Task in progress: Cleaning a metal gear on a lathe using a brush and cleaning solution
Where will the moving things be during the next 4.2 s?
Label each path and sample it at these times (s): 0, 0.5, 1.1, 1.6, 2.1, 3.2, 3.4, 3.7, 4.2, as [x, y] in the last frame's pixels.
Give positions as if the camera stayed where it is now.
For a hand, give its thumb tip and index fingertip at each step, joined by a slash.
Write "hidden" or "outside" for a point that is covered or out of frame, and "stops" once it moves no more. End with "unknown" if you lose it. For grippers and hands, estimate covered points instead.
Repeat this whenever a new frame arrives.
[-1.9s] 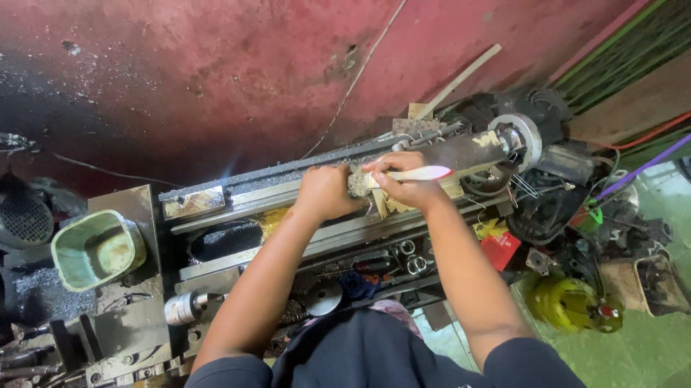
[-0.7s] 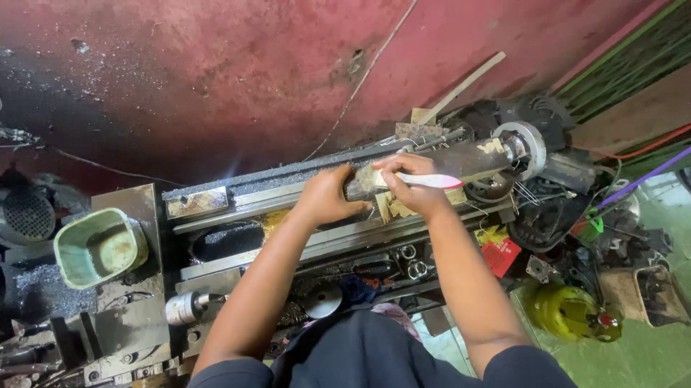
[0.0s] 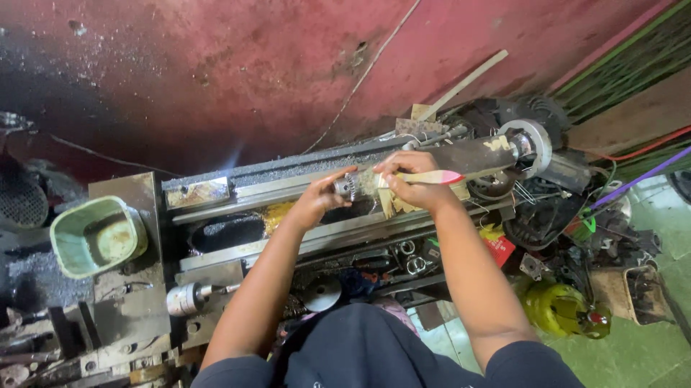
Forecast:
small metal gear: [347, 188] [347, 189] [355, 188] [353, 186] [353, 183] [361, 179] [365, 182] [363, 184] [366, 177]
left hand: [343, 200]/[351, 168] [334, 192]/[351, 171] [365, 204]/[359, 171] [366, 204]/[361, 178] [365, 200]/[359, 183] [371, 206]/[356, 178] [371, 205]/[359, 180] [373, 204]/[358, 181] [375, 200]/[361, 178]
right hand: [385, 176]/[386, 181] [383, 176]/[383, 179] [391, 171]/[390, 178] [390, 174]/[388, 183] [380, 174]/[380, 183] [394, 168]/[389, 179] [396, 172]/[393, 182] [387, 171]/[393, 184] [402, 166]/[399, 179]

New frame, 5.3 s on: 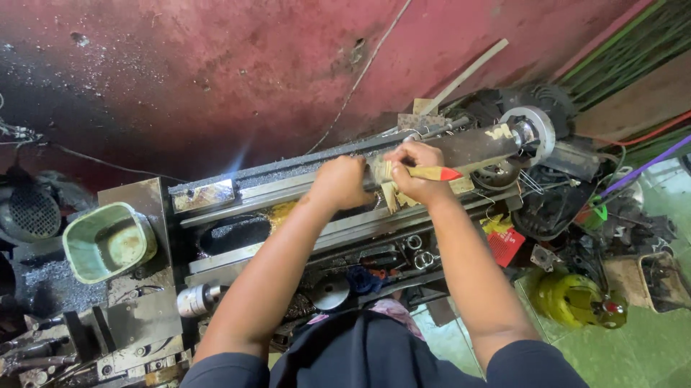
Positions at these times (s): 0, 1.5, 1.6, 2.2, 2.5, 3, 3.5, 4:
wooden paintbrush with red tip: [416, 172] [422, 167] [418, 173] [418, 168] [408, 174] [417, 168] [411, 177] [398, 197]
small metal gear: [368, 177] [368, 181] [366, 182] [357, 180] [351, 181] stops
left hand: [378, 199]/[360, 175] [379, 197]/[365, 170] [376, 197]/[367, 170] [370, 196]/[364, 166] [369, 194]/[361, 163] stops
right hand: [392, 163]/[392, 165] [405, 154]/[405, 161] [396, 160]/[398, 166] [394, 157]/[393, 162] [379, 185]/[381, 171] [387, 183]/[385, 165] [386, 194]/[381, 176] [382, 216]/[373, 182]

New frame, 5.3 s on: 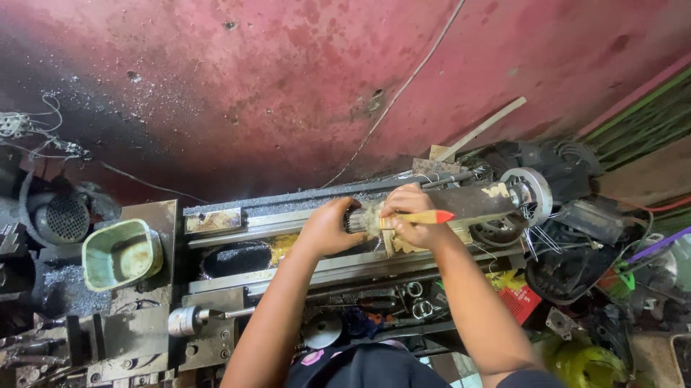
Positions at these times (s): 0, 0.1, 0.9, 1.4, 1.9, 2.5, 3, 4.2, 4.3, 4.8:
right hand: [390, 221]/[383, 221] [387, 220]/[379, 216] [385, 216]/[381, 217] [380, 220]/[377, 220] [374, 223]/[376, 219] [381, 211]/[384, 215] [380, 214]/[387, 217] stops

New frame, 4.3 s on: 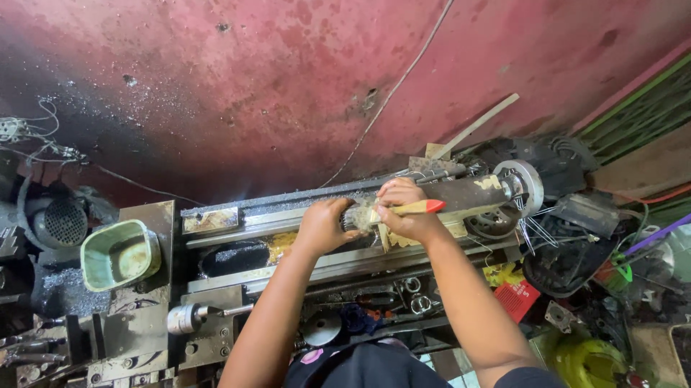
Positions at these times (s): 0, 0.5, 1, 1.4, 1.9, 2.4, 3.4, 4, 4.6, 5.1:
right hand: [375, 208]/[383, 215] [370, 209]/[376, 213] [374, 215]/[374, 216] [376, 212]/[379, 213] [381, 204]/[380, 205] [365, 215]/[366, 212] [374, 198]/[371, 196] stops

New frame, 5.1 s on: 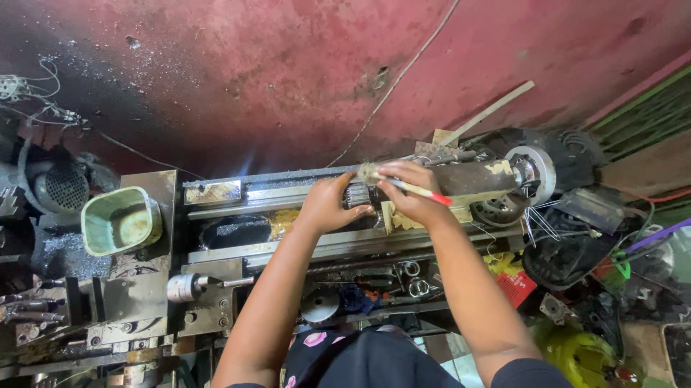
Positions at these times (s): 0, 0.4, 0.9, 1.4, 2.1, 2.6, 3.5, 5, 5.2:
wooden paintbrush with red tip: [404, 185] [408, 181] [404, 192] [398, 187] [405, 189] [396, 193] [404, 188] [394, 197] [397, 198]
right hand: [380, 182]/[375, 175] [382, 182]/[380, 176] [376, 193]/[372, 191] [371, 194]/[368, 191] [375, 196]/[373, 194] [366, 200]/[365, 194] [377, 184]/[377, 186] [367, 196]/[369, 198] [372, 194]/[373, 198]

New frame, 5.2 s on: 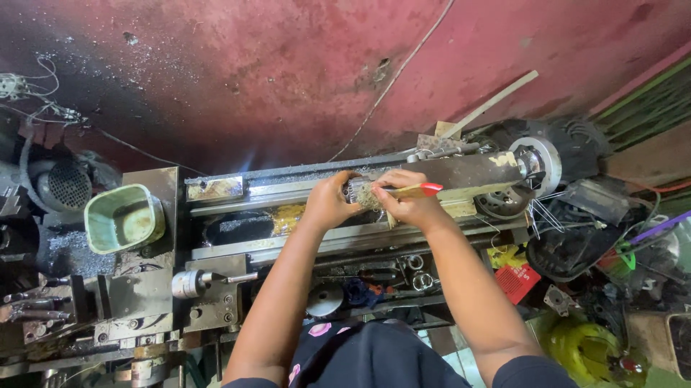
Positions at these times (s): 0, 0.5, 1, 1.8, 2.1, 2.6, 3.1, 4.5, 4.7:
right hand: [374, 189]/[376, 192] [368, 194]/[366, 189] [375, 189]/[375, 191] [370, 189]/[370, 190] [382, 184]/[379, 184] [367, 188]/[365, 187] [378, 184]/[378, 184] [382, 199]/[379, 189] [379, 211]/[374, 199]

